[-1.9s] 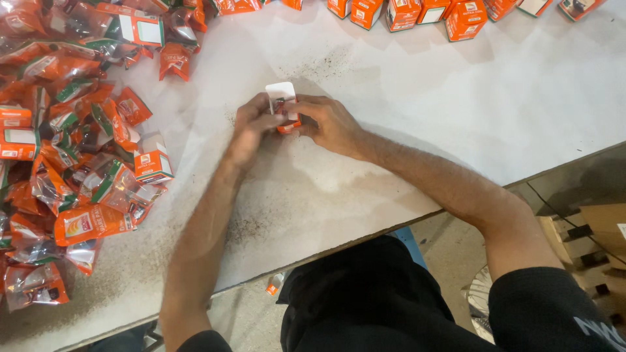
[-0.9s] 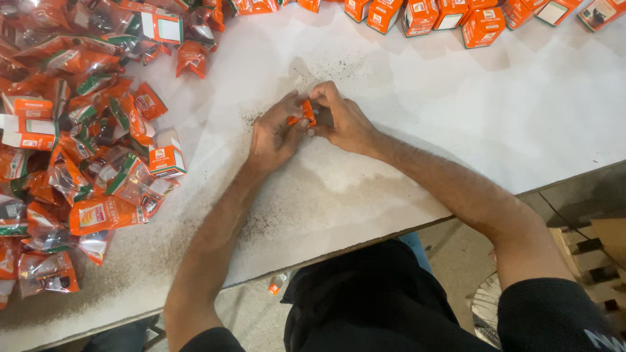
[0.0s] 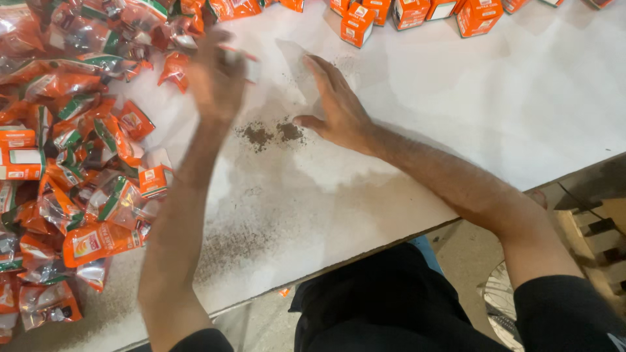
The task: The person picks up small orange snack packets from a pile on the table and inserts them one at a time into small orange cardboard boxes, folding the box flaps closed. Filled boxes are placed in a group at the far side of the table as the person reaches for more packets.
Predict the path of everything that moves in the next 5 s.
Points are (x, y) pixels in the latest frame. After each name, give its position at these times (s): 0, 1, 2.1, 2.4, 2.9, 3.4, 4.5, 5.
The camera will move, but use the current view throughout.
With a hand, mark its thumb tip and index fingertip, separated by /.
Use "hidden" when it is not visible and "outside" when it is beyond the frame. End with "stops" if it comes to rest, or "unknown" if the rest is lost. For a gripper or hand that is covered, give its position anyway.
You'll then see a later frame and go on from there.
small orange cardboard box: (238, 65) (310, 118) (285, 115) (287, 115) (294, 117) (295, 118) (344, 37) (344, 37)
small orange cardboard box: (155, 179) (155, 179) (155, 179) (155, 179) (155, 179) (155, 179) (253, 133) (278, 143)
orange and clear packet: (175, 70) (287, 119) (279, 112) hidden hidden hidden hidden hidden
left hand: (235, 48)/(223, 23) (284, 129)/(277, 108) (291, 113)/(288, 103) (276, 105)/(280, 106) (291, 126)/(292, 108) (293, 138)/(289, 131) (254, 160)/(228, 133) (167, 161)/(141, 130)
right hand: (299, 120)/(309, 59) (304, 139)/(298, 107) (305, 136)/(293, 103) (307, 134)/(292, 110) (307, 130)/(304, 103) (302, 135)/(300, 102) (285, 165)/(277, 122) (297, 156)/(282, 127)

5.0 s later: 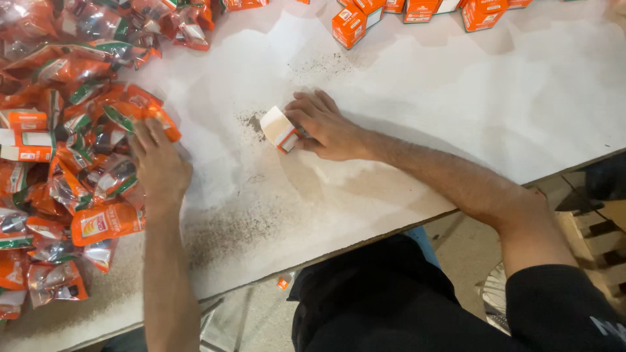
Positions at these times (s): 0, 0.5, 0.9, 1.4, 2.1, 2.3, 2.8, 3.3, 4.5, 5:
small orange cardboard box: (282, 132) (298, 111) (306, 117) (295, 124) (293, 120) (293, 121) (300, 121) (300, 122) (332, 45) (332, 45)
small orange cardboard box: hidden hidden hidden hidden hidden hidden hidden hidden (34, 117) (47, 115)
orange and clear packet: (137, 132) (277, 126) (291, 118) (295, 123) (291, 118) hidden hidden hidden hidden hidden
left hand: (173, 147)/(148, 116) (279, 138)/(269, 123) (302, 129)/(283, 107) (292, 123)/(293, 107) (288, 120)/(289, 106) (276, 117)/(285, 114) (298, 131)/(299, 113) (303, 142)/(299, 132) (18, 103)/outside (71, 136)/(23, 107)
right hand: (300, 146)/(286, 116) (296, 138)/(291, 99) (301, 144)/(301, 112) (301, 147)/(293, 109) (303, 143)/(294, 108) (302, 142)/(293, 117) (302, 139)/(310, 110) (302, 142)/(305, 107) (302, 114)/(305, 64) (303, 114)/(299, 69)

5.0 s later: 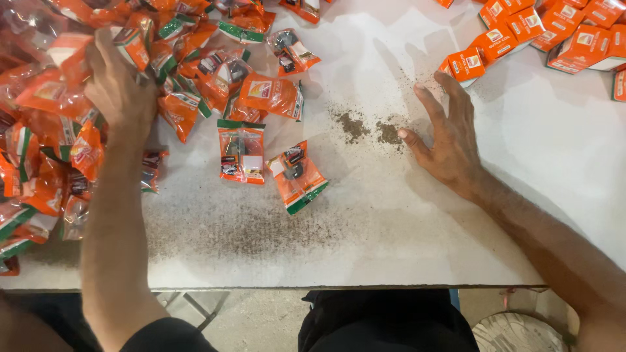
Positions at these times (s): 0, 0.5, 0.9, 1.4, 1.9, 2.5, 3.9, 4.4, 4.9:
small orange cardboard box: (72, 54) (72, 54) (147, 82) (414, 168) (429, 148) (431, 131) (421, 142) (433, 146) (435, 154)
small orange cardboard box: (129, 47) (259, 35) stops
orange and clear packet: (297, 177) (297, 177) (297, 177) (297, 177) (308, 151) (400, 112) (390, 129) hidden hidden
left hand: (143, 73)/(105, 29) (256, 47)/(226, 11) (137, 91)/(138, 58) (371, 160)/(371, 128) (313, 159)/(318, 133) (394, 132)/(396, 110) (376, 111)/(376, 120) (385, 122)/(396, 107) (394, 140)/(395, 129)
right hand: (399, 133)/(420, 87) (403, 136)/(423, 90) (396, 138)/(415, 91) (373, 183)/(377, 133) (400, 155)/(408, 114) (392, 149)/(400, 110) (391, 148)/(398, 118) (397, 154)/(400, 128) (398, 149)/(418, 123)

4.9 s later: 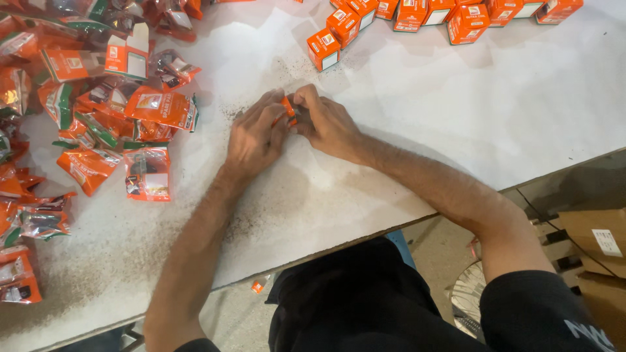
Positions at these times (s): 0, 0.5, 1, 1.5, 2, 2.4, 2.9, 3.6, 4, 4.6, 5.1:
small orange cardboard box: (290, 110) (290, 117) (282, 117) (285, 117) (278, 108) (276, 105) (273, 112) (282, 109) (270, 112) (275, 112) (279, 117)
left hand: (285, 119)/(282, 108) (286, 126)/(283, 121) (289, 122)/(286, 113) (283, 137)/(287, 128) (273, 122)/(274, 100) (283, 122)/(271, 87) (251, 92)/(255, 101) (291, 115)/(280, 99) (269, 108)/(262, 104) (266, 109)/(271, 101) (277, 129)/(275, 110)
right hand: (296, 128)/(301, 99) (291, 129)/(295, 98) (294, 114)/(290, 108) (299, 136)/(302, 129) (289, 106)/(273, 84) (287, 120)/(268, 76) (285, 134)/(276, 102) (288, 134)/(284, 97) (288, 132)/(279, 94) (295, 130)/(274, 98) (286, 135)/(286, 105)

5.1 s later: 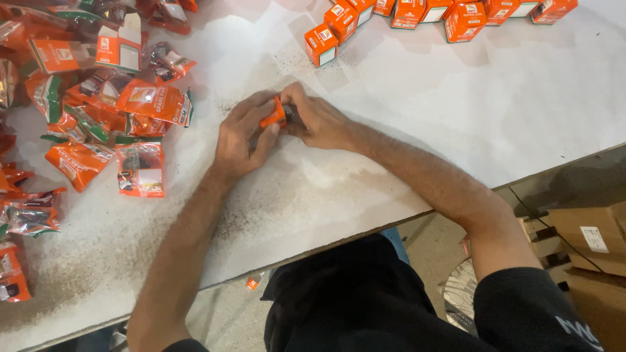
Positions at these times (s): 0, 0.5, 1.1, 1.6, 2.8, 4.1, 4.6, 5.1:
small orange cardboard box: (276, 112) (279, 111) (280, 114) (274, 105) (345, 34) stops
small orange cardboard box: hidden hidden (241, 20) (241, 20) (280, 108) (276, 103) (278, 105) (283, 110)
orange and clear packet: (155, 102) (155, 102) (155, 102) (155, 102) (205, 96) (274, 104) (276, 104) hidden
left hand: (274, 124)/(272, 105) (277, 128)/(273, 115) (279, 122)/(278, 113) (277, 128)/(279, 112) (201, 97)/(210, 73) (279, 100)/(277, 91) (268, 97)/(264, 102) (274, 105)/(275, 88)
right hand: (283, 131)/(283, 100) (282, 131)/(285, 99) (283, 132)/(280, 100) (282, 124)/(270, 86) (287, 131)/(279, 91) (285, 129)/(286, 81) (288, 127)/(278, 99) (291, 126)/(285, 106)

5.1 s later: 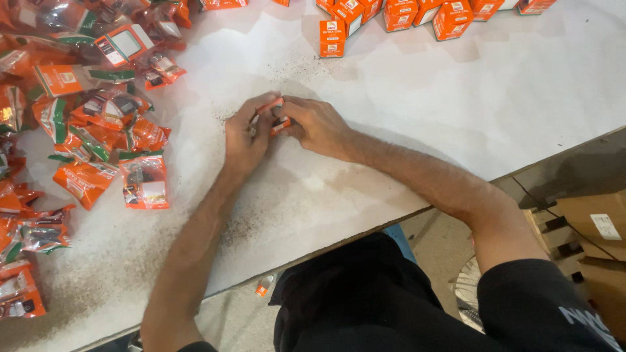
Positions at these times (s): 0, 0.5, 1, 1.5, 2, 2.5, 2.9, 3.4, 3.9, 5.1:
small orange cardboard box: (278, 116) (279, 115) (275, 100) (325, 52) stops
small orange cardboard box: (123, 44) (123, 44) (123, 44) (181, 44) (277, 100) (279, 112) (282, 109) (272, 112) (273, 113) (287, 118)
orange and clear packet: (162, 70) (162, 70) (162, 70) (158, 62) (154, 57) (241, 114) (274, 113) (275, 118) hidden hidden
left hand: (269, 112)/(270, 96) (277, 126)/(275, 115) (261, 131)/(258, 104) (195, 66)/(191, 37) (180, 75)/(166, 46) (252, 133)/(227, 123) (266, 122)/(260, 109) (260, 106)/(265, 98) (269, 107)/(271, 101) (274, 135)/(277, 131)
right hand: (288, 132)/(280, 113) (284, 131)/(288, 104) (283, 113)/(268, 78) (276, 106)/(271, 79) (280, 128)/(275, 86) (280, 143)/(281, 111) (280, 141)/(276, 107) (280, 141)/(276, 96) (280, 137)/(283, 114) (280, 131)/(285, 102)

